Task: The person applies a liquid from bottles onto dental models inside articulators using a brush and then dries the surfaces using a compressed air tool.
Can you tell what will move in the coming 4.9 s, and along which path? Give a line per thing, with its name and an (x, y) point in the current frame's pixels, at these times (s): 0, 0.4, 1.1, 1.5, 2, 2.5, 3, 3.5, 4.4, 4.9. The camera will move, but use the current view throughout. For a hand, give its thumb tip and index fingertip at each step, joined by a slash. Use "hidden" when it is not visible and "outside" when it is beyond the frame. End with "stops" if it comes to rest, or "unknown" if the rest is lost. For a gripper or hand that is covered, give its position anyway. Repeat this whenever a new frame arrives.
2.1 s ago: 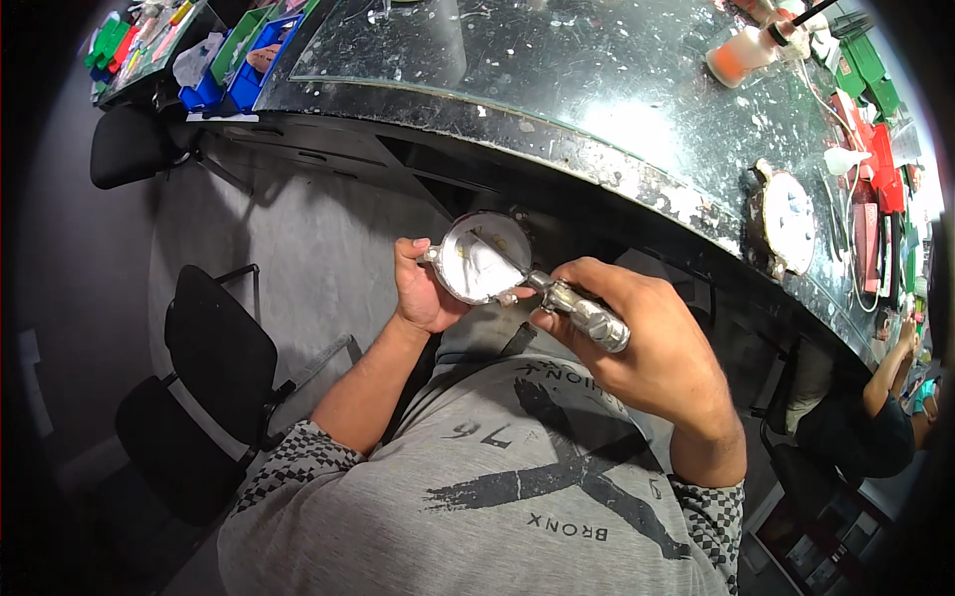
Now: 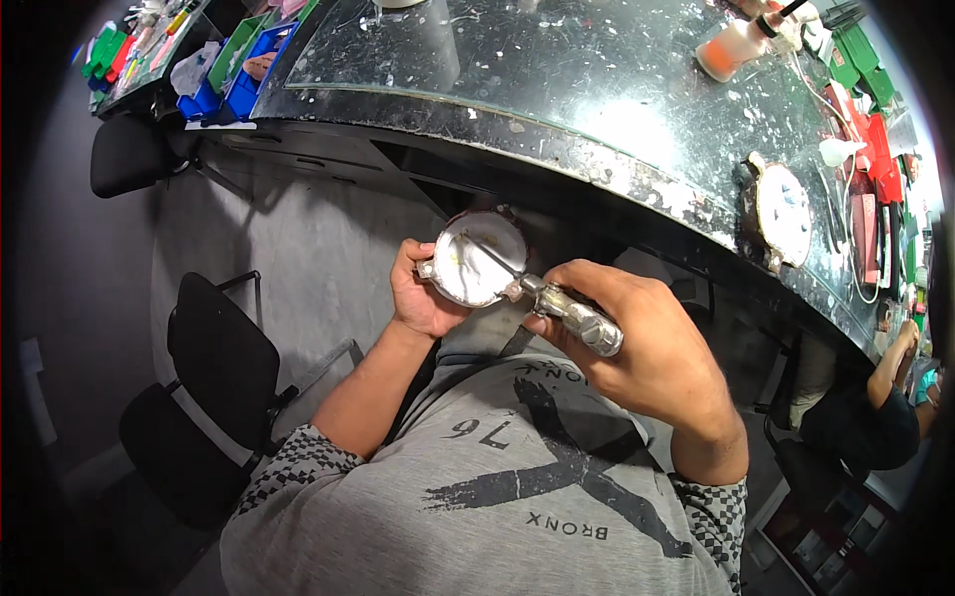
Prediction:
round metal dental flask with white plaster mold: (479, 258) (478, 254) (455, 249) (445, 251) (447, 255) (448, 255) (456, 257) (456, 257) (454, 250) (473, 249)
metal compressed air gun: (560, 305) (570, 306) (595, 300) (593, 311) (600, 305) (604, 311) (589, 316) (580, 326) (589, 308) (583, 300)
left hand: (420, 241)/(478, 229) (419, 246)/(476, 212) (393, 246)/(447, 195) (386, 245)/(435, 202) (381, 245)/(437, 205) (384, 248)/(444, 206) (410, 259)/(459, 213) (420, 256)/(462, 209) (404, 244)/(449, 201) (415, 233)/(463, 184)
right hand: (541, 327)/(556, 292) (548, 330)/(564, 299) (571, 327)/(588, 298) (575, 336)/(591, 307) (574, 340)/(591, 313) (575, 346)/(587, 313) (564, 344)/(580, 315) (562, 349)/(578, 321) (559, 344)/(572, 309) (555, 327)/(573, 291)

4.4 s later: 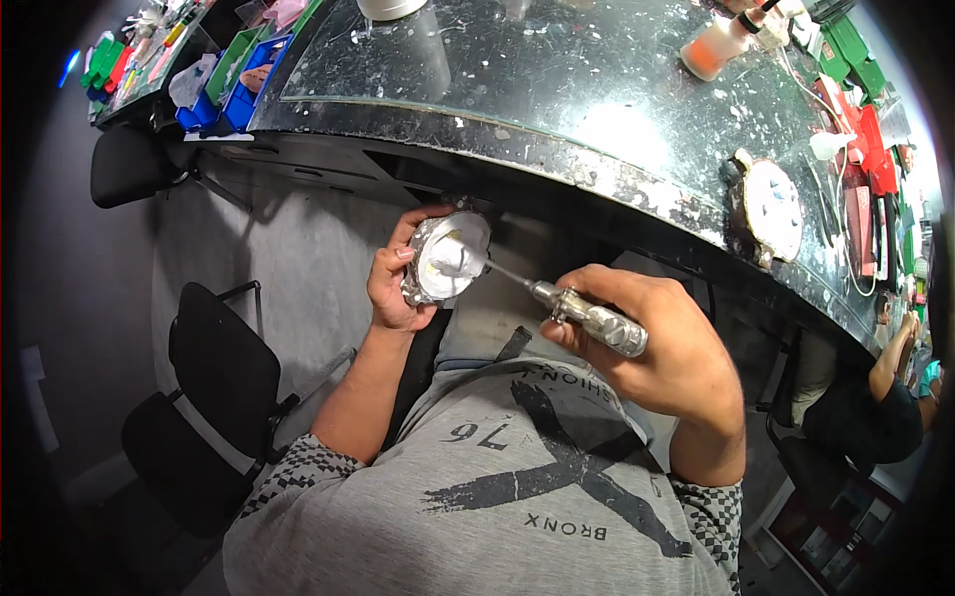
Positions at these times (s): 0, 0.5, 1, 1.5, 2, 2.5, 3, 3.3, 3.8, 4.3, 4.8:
round metal dental flask with white plaster mold: (448, 256) (466, 254) (463, 252) (469, 265) (469, 266) (465, 261) (460, 261) (461, 256) (471, 250) (466, 250) (451, 245)
metal compressed air gun: (577, 308) (572, 300) (579, 297) (569, 305) (567, 309) (563, 334) (563, 344) (552, 337) (564, 323) (578, 298) (602, 299)
left hand: (398, 251)/(442, 208) (408, 240)/(455, 191) (406, 238)/(451, 188) (403, 230)/(475, 198) (402, 228)/(481, 201) (397, 226)/(466, 188) (387, 223)/(454, 185) (391, 222)/(455, 180) (414, 226)/(465, 186) (414, 232)/(452, 181) (395, 226)/(440, 176)
right hand: (549, 345)/(561, 310) (544, 327)/(562, 292) (555, 324)/(574, 291) (544, 329)/(558, 298) (540, 340)/(554, 303) (541, 361)/(550, 324) (542, 378)/(550, 334) (534, 368)/(542, 322) (541, 356)/(550, 317) (550, 328)/(561, 286) (574, 327)/(586, 291)

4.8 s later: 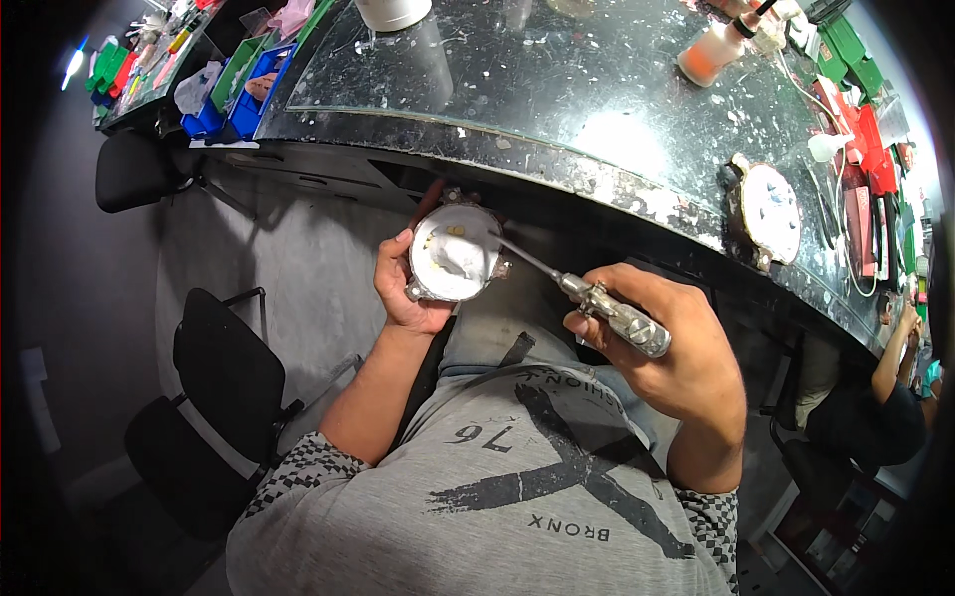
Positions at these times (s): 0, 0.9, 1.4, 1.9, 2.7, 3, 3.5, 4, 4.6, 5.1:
round metal dental flask with white plaster mold: (455, 252) (454, 256) (462, 261) (474, 257) (467, 256) (468, 256) (465, 264) (462, 252) (454, 251) (447, 250)
metal compressed air gun: (603, 304) (570, 346) (571, 340) (583, 339) (546, 327) (545, 315) (563, 333) (559, 320) (593, 304) (614, 318)
left hand: (400, 233)/(444, 184) (397, 238)/(438, 182) (407, 237)/(455, 185) (417, 231)/(468, 189) (387, 214)/(477, 187) (386, 217)/(479, 191) (377, 211)/(479, 187) (366, 214)/(461, 180) (356, 219)/(440, 177) (343, 227)/(430, 175)
right hand: (576, 332)/(587, 297) (551, 372)/(563, 335) (546, 370)/(556, 329) (557, 374)/(563, 327) (526, 357)/(535, 306) (524, 343)/(531, 296) (540, 364)/(550, 317) (530, 355)/(540, 300) (562, 337)/(574, 291) (584, 347)/(594, 302)

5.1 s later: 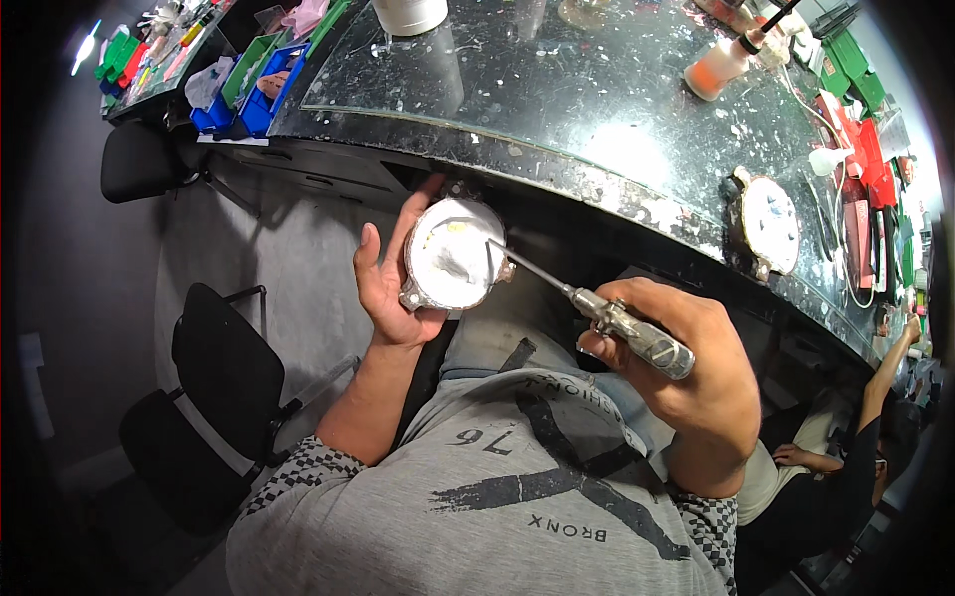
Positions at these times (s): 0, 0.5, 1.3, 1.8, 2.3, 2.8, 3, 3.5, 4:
round metal dental flask with white plaster mold: (455, 253) (454, 257) (468, 264) (456, 261) (457, 265) (466, 271) (465, 271) (465, 270) (472, 277)
metal compressed air gun: (618, 322) (612, 323) (592, 347) (587, 375) (594, 362) (604, 362) (600, 356) (637, 360) (615, 367)
left hand: (354, 227)/(440, 180) (358, 228)/(438, 179) (371, 226)/(467, 198) (353, 227)/(454, 191) (347, 234)/(455, 187) (350, 235)/(472, 190) (349, 234)/(473, 189) (348, 233)/(476, 190) (354, 242)/(486, 204)
right hand: (589, 349)/(599, 307) (575, 349)/(584, 300) (561, 380)/(566, 326) (567, 402)/(572, 351) (571, 395)/(579, 353) (581, 398)/(582, 350) (583, 400)/(580, 351) (618, 398)/(615, 351) (599, 408)/(595, 355)

